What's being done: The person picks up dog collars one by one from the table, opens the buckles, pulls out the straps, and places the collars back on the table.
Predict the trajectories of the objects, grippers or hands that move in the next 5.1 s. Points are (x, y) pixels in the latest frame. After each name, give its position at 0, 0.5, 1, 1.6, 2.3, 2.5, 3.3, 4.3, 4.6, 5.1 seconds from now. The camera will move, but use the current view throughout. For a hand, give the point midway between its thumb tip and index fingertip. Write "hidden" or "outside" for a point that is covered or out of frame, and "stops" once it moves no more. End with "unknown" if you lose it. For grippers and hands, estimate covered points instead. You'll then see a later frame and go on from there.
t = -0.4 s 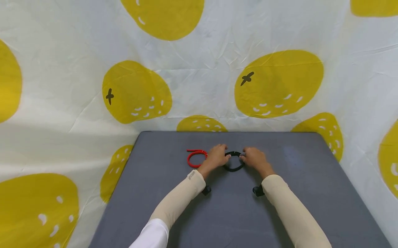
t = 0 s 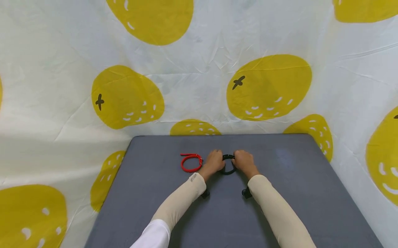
black dog collar: (228, 164) (226, 165) (221, 161) (212, 166) (200, 186) (201, 191) stops
left hand: (227, 160) (223, 160) (219, 156) (212, 158) (200, 185) (201, 190) (207, 194) (202, 192) stops
right hand: (239, 160) (236, 160) (228, 154) (223, 162) (214, 184) (215, 192) (212, 197) (207, 195) (209, 195) (211, 192)

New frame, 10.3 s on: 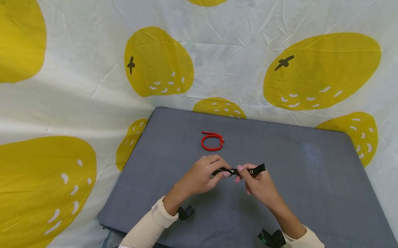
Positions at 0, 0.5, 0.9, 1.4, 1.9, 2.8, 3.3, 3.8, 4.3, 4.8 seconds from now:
black dog collar: (234, 172) (233, 172) (232, 174) (233, 173) (232, 169) (233, 164) (224, 169) (223, 170) stops
left hand: (233, 174) (232, 175) (231, 175) (230, 174) (230, 170) (231, 170) (232, 172) (230, 168) (228, 166) (230, 170)

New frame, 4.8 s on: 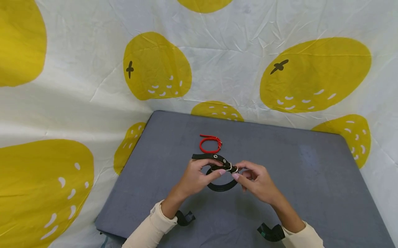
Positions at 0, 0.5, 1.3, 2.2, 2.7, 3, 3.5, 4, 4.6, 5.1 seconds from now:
black dog collar: (221, 173) (221, 173) (223, 176) (223, 178) (222, 179) (223, 180) (224, 182) (224, 181) (224, 183) (225, 185)

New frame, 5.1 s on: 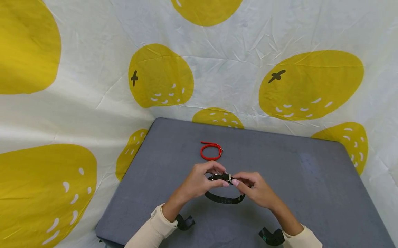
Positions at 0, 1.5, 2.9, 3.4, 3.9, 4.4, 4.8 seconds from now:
black dog collar: (225, 189) (228, 191) (229, 192) (230, 192) (230, 192) (229, 202) (227, 206)
left hand: (231, 180) (234, 186) (232, 186) (229, 185) (217, 180) (200, 185) (192, 190)
right hand: (236, 184) (240, 185) (238, 186) (243, 186) (258, 176) (268, 193) (272, 200)

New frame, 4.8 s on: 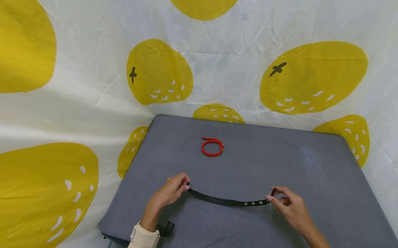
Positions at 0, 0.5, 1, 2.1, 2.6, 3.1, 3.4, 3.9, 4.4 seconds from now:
black dog collar: (229, 202) (229, 203) (233, 209) (232, 207) stops
left hand: (193, 187) (186, 191) (182, 197) (182, 195) (180, 195) (180, 195) (180, 195) (183, 188) (197, 163)
right hand: (274, 195) (282, 203) (289, 219) (288, 221) (287, 222) (287, 223) (287, 222) (290, 210) (273, 181)

